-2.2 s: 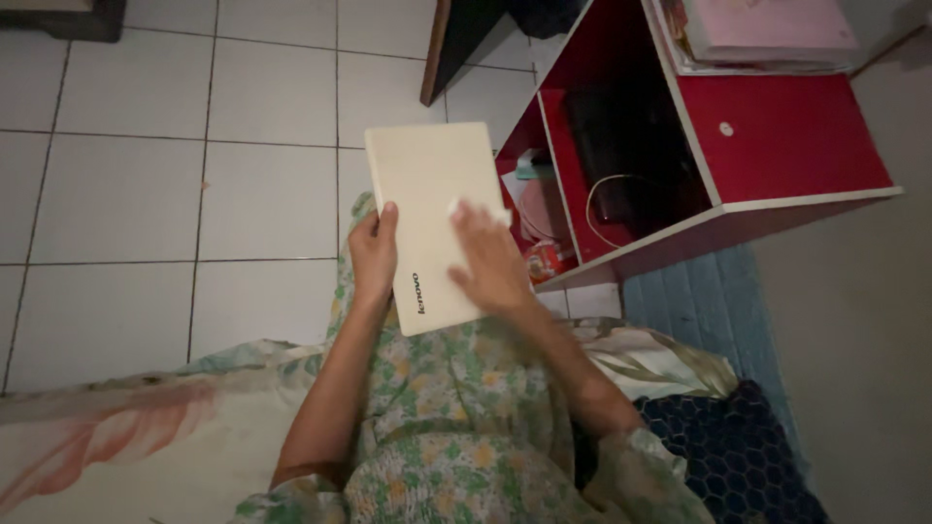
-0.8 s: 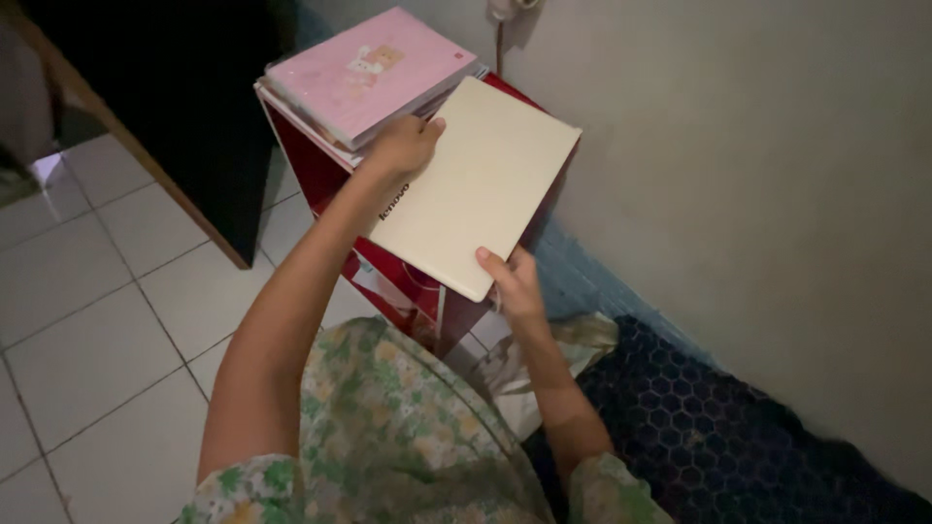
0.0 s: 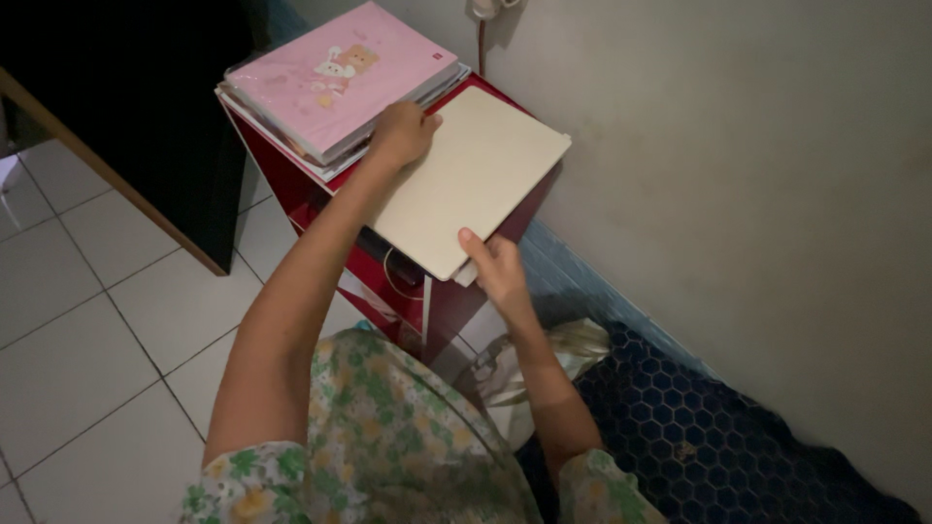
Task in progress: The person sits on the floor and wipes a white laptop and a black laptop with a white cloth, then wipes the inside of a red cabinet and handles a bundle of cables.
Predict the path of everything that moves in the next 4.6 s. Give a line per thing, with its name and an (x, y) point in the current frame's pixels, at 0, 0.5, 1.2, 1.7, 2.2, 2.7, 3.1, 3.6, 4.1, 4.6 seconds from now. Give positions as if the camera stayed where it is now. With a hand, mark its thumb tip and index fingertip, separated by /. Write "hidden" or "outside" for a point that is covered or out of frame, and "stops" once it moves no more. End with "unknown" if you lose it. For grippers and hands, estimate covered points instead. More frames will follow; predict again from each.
white Lenovo laptop: (467, 180) (449, 175) (451, 172) (440, 178) stops
white cloth: (466, 272) (484, 256) (488, 248) (424, 369) (354, 352) (362, 267) (375, 283) (399, 288) (403, 293) (398, 283)
left hand: (440, 119)/(420, 132) (477, 300)/(453, 209) (462, 268)/(451, 218) (278, 284)/(254, 261) (233, 295)/(248, 288) (225, 300)/(240, 290) (221, 300)/(236, 291) (223, 301)/(237, 289) (229, 300)/(243, 291) (237, 298)/(254, 291)
right hand: (465, 232)/(456, 249) (501, 217)/(489, 240) (501, 199)/(497, 226) (422, 329)/(434, 346) (344, 334)/(346, 320) (357, 247)/(356, 241) (385, 264)/(385, 263) (418, 275)/(409, 287) (416, 270)/(414, 270) (407, 266)/(400, 269)

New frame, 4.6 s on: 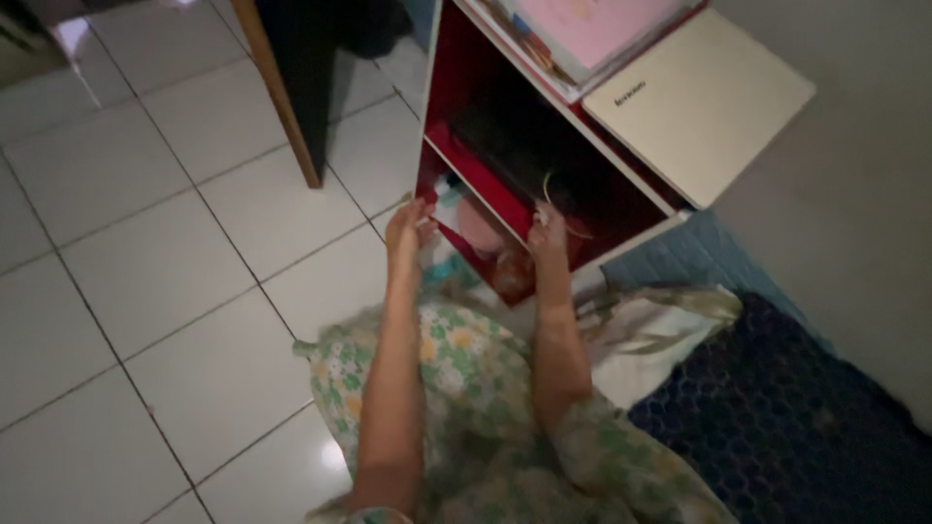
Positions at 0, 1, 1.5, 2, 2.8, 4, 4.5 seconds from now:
black laptop: (521, 153) (515, 165) (506, 190) (496, 205) (448, 240) (394, 362) (388, 377)
white cloth: (540, 215) (534, 238) (513, 263) (504, 286) (507, 289) (491, 291) (458, 297)
left hand: (414, 210)/(423, 205) (428, 211)/(435, 208) (495, 213)/(496, 226) (480, 214)/(465, 199) (434, 252)/(421, 237) (363, 410)/(331, 365) (379, 421)/(336, 371)
right hand: (555, 200)/(543, 202) (548, 209)/(538, 206) (531, 234)/(516, 234) (528, 241)/(504, 263) (559, 250)/(515, 243) (515, 252)/(495, 258) (462, 284)/(459, 287)

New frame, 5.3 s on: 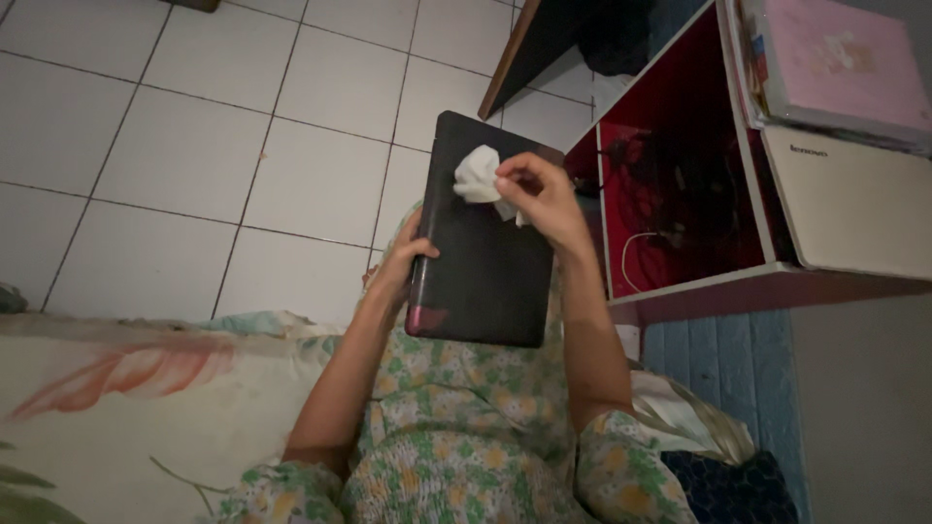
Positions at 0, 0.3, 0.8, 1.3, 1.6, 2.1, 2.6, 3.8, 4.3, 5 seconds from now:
white cloth: (482, 179) (495, 207) (498, 203) (466, 122) (456, 169) (445, 253) (458, 139) (456, 272) (544, 272) (535, 151)
left hand: (433, 252)/(435, 202) (401, 202)/(441, 199) (397, 201)/(446, 201) (402, 199)/(436, 194) (395, 198)/(439, 201) (390, 195)/(453, 204) (392, 204)/(438, 200) (433, 193)/(446, 188) (439, 199)/(446, 193) (439, 200)/(445, 193)
right hand: (495, 184)/(497, 175) (504, 164)/(504, 154) (486, 242)/(488, 200) (427, 162)/(436, 109) (437, 247)/(428, 181) (440, 335)/(417, 267) (420, 190)/(420, 136) (427, 381)/(426, 296) (500, 343)/(530, 277) (516, 181)/(533, 146)

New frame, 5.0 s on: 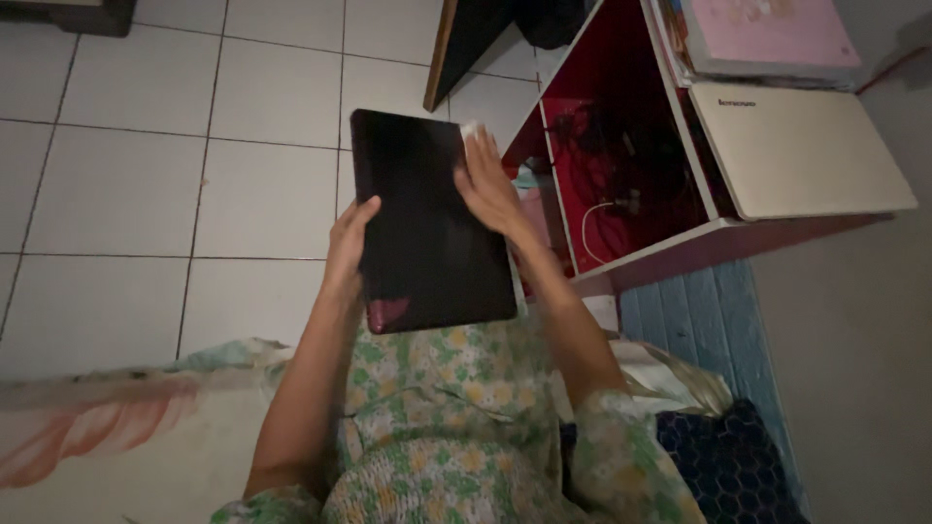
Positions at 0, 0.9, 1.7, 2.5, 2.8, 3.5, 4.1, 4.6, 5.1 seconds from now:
white cloth: (473, 135) (458, 102) (422, 173) (481, 119) (495, 181) (448, 108) (365, 144) (371, 258) (392, 239)
left hand: (379, 198)/(386, 190) (387, 208)/(385, 187) (384, 205)/(387, 188) (391, 207)/(391, 188) (385, 205)/(386, 190) (384, 211)/(380, 189) (361, 203)/(380, 197) (345, 186)/(389, 193) (355, 190)/(395, 201)
right hand: (459, 168)/(471, 130) (442, 130)/(448, 94) (398, 228)/(392, 168) (475, 142)/(489, 117) (479, 218)/(496, 183) (416, 136)/(433, 98) (342, 194)/(336, 160) (387, 338)/(357, 295) (403, 314)/(373, 258)

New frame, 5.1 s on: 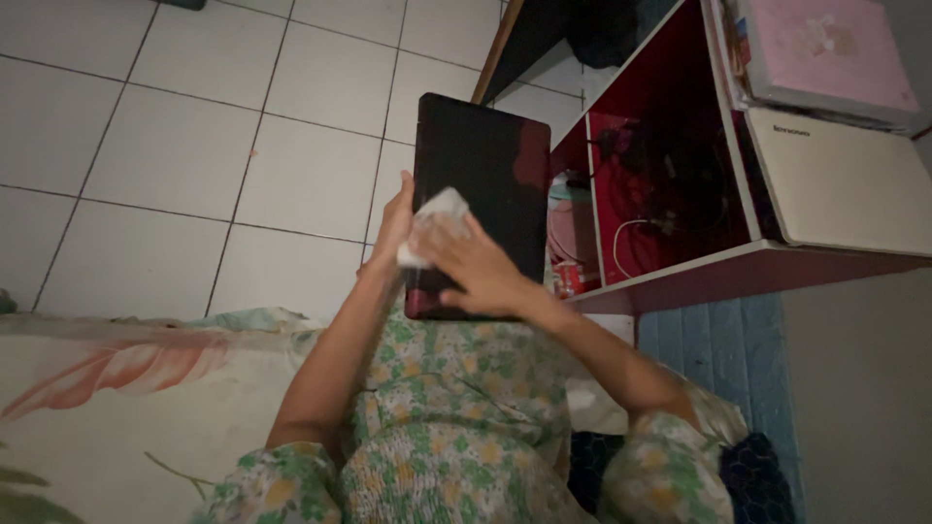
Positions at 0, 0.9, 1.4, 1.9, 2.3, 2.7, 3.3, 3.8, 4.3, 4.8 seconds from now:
white cloth: (434, 226) (464, 282) (438, 283) (511, 247) (501, 108) (488, 237) (498, 219) (500, 209) (468, 120) (537, 192)
left hand: (404, 175)/(439, 192) (415, 178)/(435, 188) (415, 172)/(428, 181) (441, 191)/(435, 182) (440, 204)/(433, 184) stops
right hand: (435, 299)/(413, 242) (483, 363)/(453, 312) (452, 371)/(423, 314) (511, 324)/(506, 259) (489, 141)/(506, 104) (474, 306)/(484, 235) (469, 282)/(495, 215) (469, 267)/(497, 203) (453, 155)/(459, 109) (530, 238)/(541, 197)

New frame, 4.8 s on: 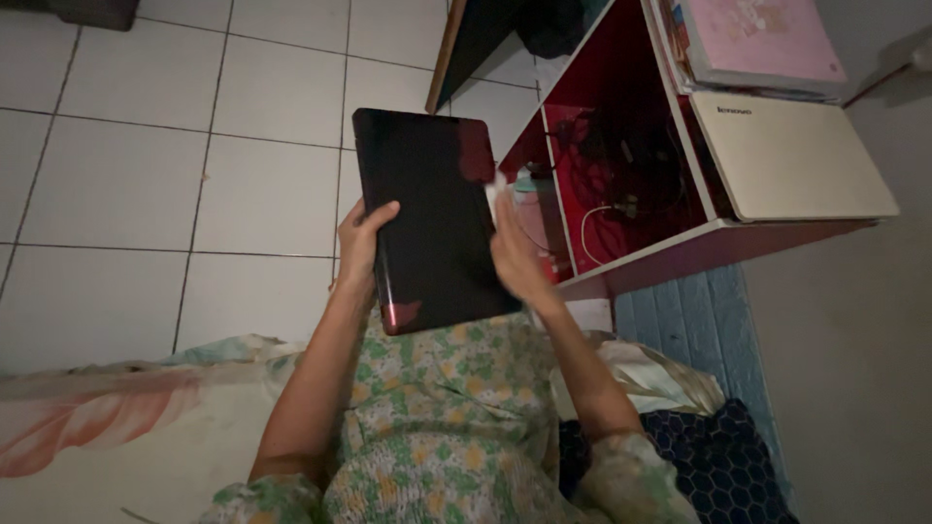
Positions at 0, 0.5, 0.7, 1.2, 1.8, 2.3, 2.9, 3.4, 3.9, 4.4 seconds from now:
black laptop: (435, 220) (439, 219) (438, 218) (436, 226) (443, 232) (444, 230) (450, 239) (484, 250) (628, 108) (769, 16)
white cloth: (498, 191) (425, 267) (425, 236) (372, 120) (483, 143) (441, 233) (491, 155) (569, 265) (707, 239) (794, 150)
left hand: (399, 208)/(394, 196) (384, 194)/(385, 195) (379, 195)/(393, 201) (399, 217)/(396, 198) (402, 218)/(397, 203) (398, 213)/(401, 205) (411, 226)/(408, 207) (438, 233)/(442, 221) (568, 22)/(584, 53) outside
right hand: (496, 237)/(503, 195) (412, 365)/(412, 286) (404, 317)/(408, 241) (364, 165)/(366, 113) (463, 183)/(485, 139) (431, 308)/(432, 246) (467, 198)/(489, 157) (544, 272)/(536, 270) (694, 193)/(662, 170) (811, 91)/(785, 81)

